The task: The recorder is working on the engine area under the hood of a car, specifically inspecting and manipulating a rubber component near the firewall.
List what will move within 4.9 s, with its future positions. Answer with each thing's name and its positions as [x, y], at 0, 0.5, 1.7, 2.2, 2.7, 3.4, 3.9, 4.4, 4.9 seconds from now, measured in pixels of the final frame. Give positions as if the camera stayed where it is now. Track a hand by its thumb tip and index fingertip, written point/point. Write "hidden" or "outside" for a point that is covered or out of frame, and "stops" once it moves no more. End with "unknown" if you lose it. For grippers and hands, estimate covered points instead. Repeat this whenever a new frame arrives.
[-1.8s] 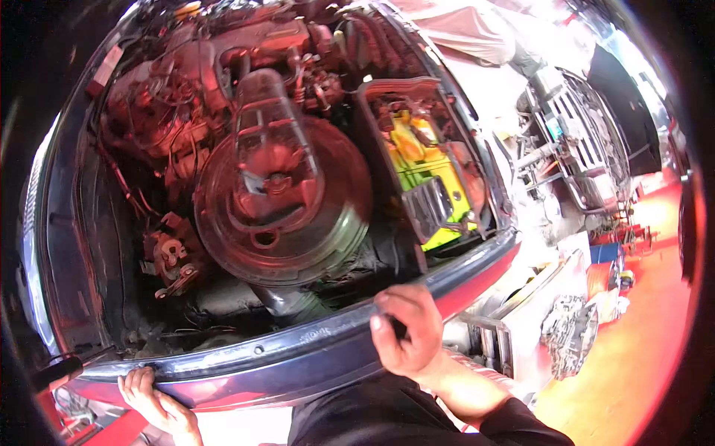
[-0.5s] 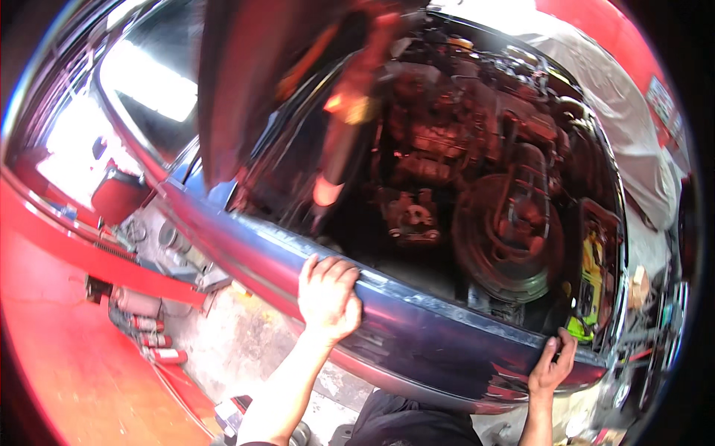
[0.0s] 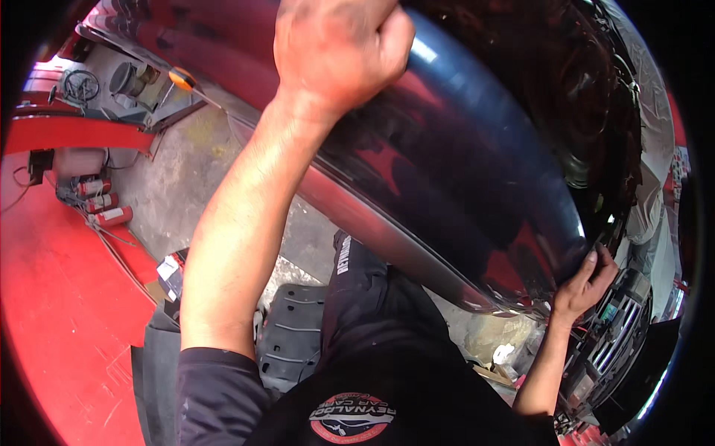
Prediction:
short black corrugated tube: [571, 116] [571, 116] [571, 116] [571, 116] [571, 116] [571, 116] [571, 116] [585, 98] [544, 11]

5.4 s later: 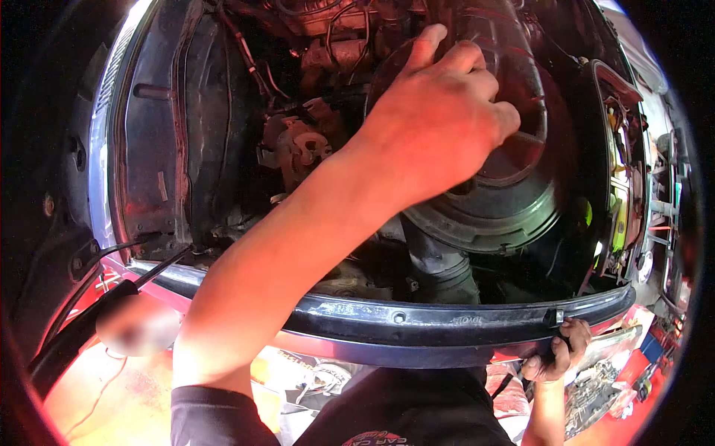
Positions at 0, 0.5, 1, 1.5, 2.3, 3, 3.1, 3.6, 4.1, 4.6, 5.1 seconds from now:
black electrical tape roll: [466, 184] [466, 184] [466, 184] [466, 184] [466, 184] [466, 184] [466, 184] [455, 179] [451, 292] [438, 414] outside
short black corrugated tube: [394, 103] [473, 110] stops
thin wire bundle: [318, 251] [318, 251] [320, 246] [310, 257] [324, 253] [322, 253] [323, 255] [306, 241] hidden hidden hidden
left hand: [482, 127]/[485, 129] [261, 245]/[253, 234] [273, 247]/[273, 237] [279, 269]/[279, 261] [305, 236]/[310, 219] [316, 231]/[316, 229] [317, 235]/[317, 231] [441, 206]/[444, 190] [414, 325]/[413, 295] [377, 441]/[368, 434] outside
right hand: [532, 361]/[557, 338] [536, 359]/[561, 338] [558, 339]/[568, 330] [337, 242]/[351, 245] [344, 236]/[335, 235] [335, 234]/[340, 236] [336, 237]/[339, 239] [329, 247]/[317, 239] [452, 357]/[470, 299] [416, 434]/[451, 408] [387, 441]/outside

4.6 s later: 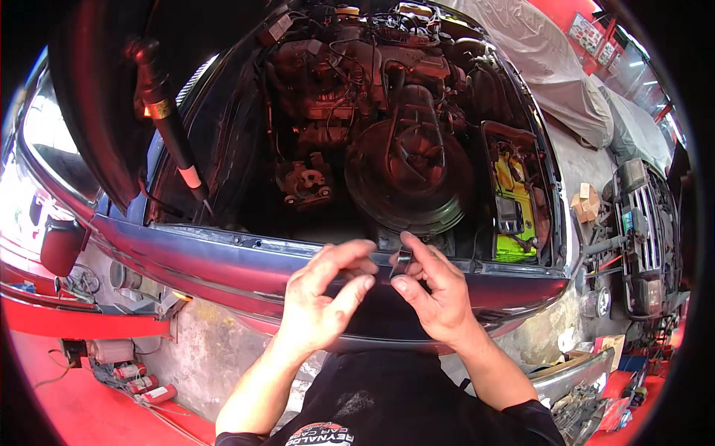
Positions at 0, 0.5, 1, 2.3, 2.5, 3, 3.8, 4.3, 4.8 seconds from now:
black electrical tape roll: [402, 262] [386, 288] [378, 277] [373, 273] [375, 267] [368, 255] [358, 149] [351, 164] [341, 161]
left hand: [369, 281]/[365, 245] [371, 303]/[367, 295] [361, 288]/[356, 276] [355, 277]/[348, 272] [359, 276]/[351, 263] [361, 277]/[344, 228] [343, 172]/[348, 127] [339, 173]/[342, 137] [336, 174]/[329, 139]
right hand: [394, 285]/[406, 236] [374, 310]/[389, 255] [368, 298]/[379, 248] [367, 293]/[379, 250] [368, 285]/[378, 250] [373, 263]/[378, 240] [360, 163]/[364, 144] [354, 169]/[358, 156] [345, 171]/[344, 153]

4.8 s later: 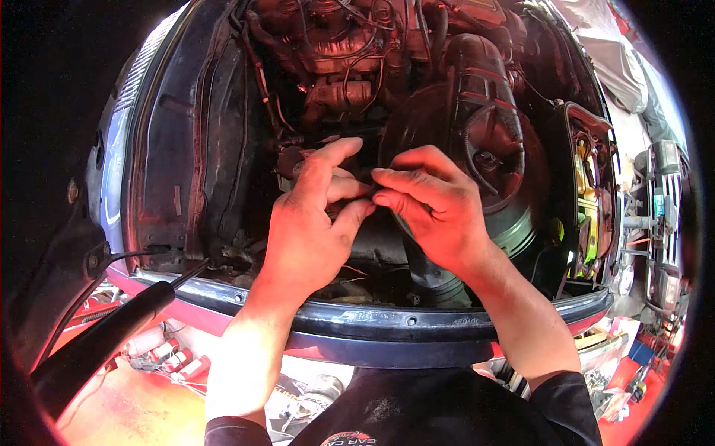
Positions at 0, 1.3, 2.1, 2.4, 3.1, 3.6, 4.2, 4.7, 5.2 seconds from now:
black electrical tape roll: [374, 185] [345, 255] [342, 253] [344, 258] [350, 247] [348, 251] [348, 251] [347, 244] [340, 243]
thin wire bundle: [352, 269] [342, 268] [338, 266] [339, 269] [340, 265] [344, 273] [343, 265] [339, 273] [342, 268]
left hand: [365, 203]/[349, 144] [331, 265]/[331, 263] [324, 261]/[325, 258] [325, 259]/[334, 259] [331, 258]/[330, 256] [326, 257]/[330, 250] [332, 256]/[337, 244] [328, 254]/[339, 228] [334, 264]/[328, 234]
right hand: [382, 200]/[377, 171] [346, 269]/[352, 267] [342, 267]/[345, 264] [344, 275]/[346, 273] [345, 261]/[350, 258] [349, 264]/[353, 262] [349, 267]/[352, 264] [347, 264]/[348, 261] [348, 246]/[349, 246]

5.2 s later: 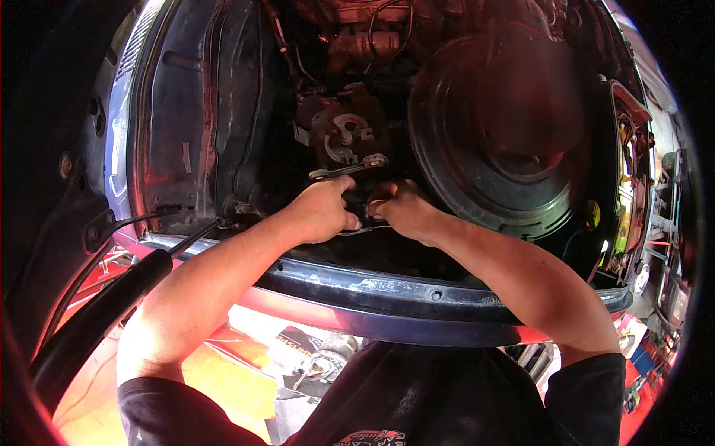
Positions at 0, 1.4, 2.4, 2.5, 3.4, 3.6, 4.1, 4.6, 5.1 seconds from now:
left hand: [354, 225]/[348, 192] [345, 211]/[351, 187] [346, 212]/[356, 198] [346, 207]/[356, 199] [355, 207]/[346, 207] [359, 200]/[348, 200] [351, 208]/[353, 205] [357, 186]/[358, 184] [354, 198]/[349, 198]
right hand: [370, 206]/[371, 206] [367, 221]/[369, 225] [374, 204]/[370, 204] [374, 205]/[369, 206] [372, 210]/[370, 218] [372, 210]/[373, 217] [372, 202]/[372, 199] [368, 205]/[375, 216] [372, 206]/[370, 216]

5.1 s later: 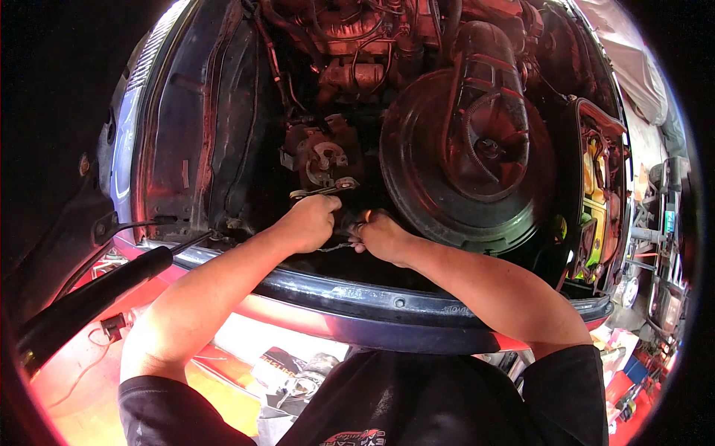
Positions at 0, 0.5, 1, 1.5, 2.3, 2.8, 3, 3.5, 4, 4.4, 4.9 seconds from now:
left hand: [333, 218]/[329, 218] [341, 217]/[334, 212] [332, 227]/[338, 217] [335, 208]/[336, 206] [340, 214]/[332, 212] [331, 227]/[338, 217] [332, 215]/[339, 210] [333, 209]/[335, 203] [335, 216]/[331, 213] [333, 230]/[336, 221] [332, 210]/[341, 208]
right hand: [350, 226]/[348, 235] [354, 225]/[354, 230] [357, 217]/[354, 219] [356, 229]/[358, 234] [355, 225]/[355, 225] [359, 216]/[356, 217] [355, 222]/[356, 225] [349, 233]/[351, 233] [352, 231]/[351, 233] [354, 223]/[355, 222] [358, 226]/[356, 232]

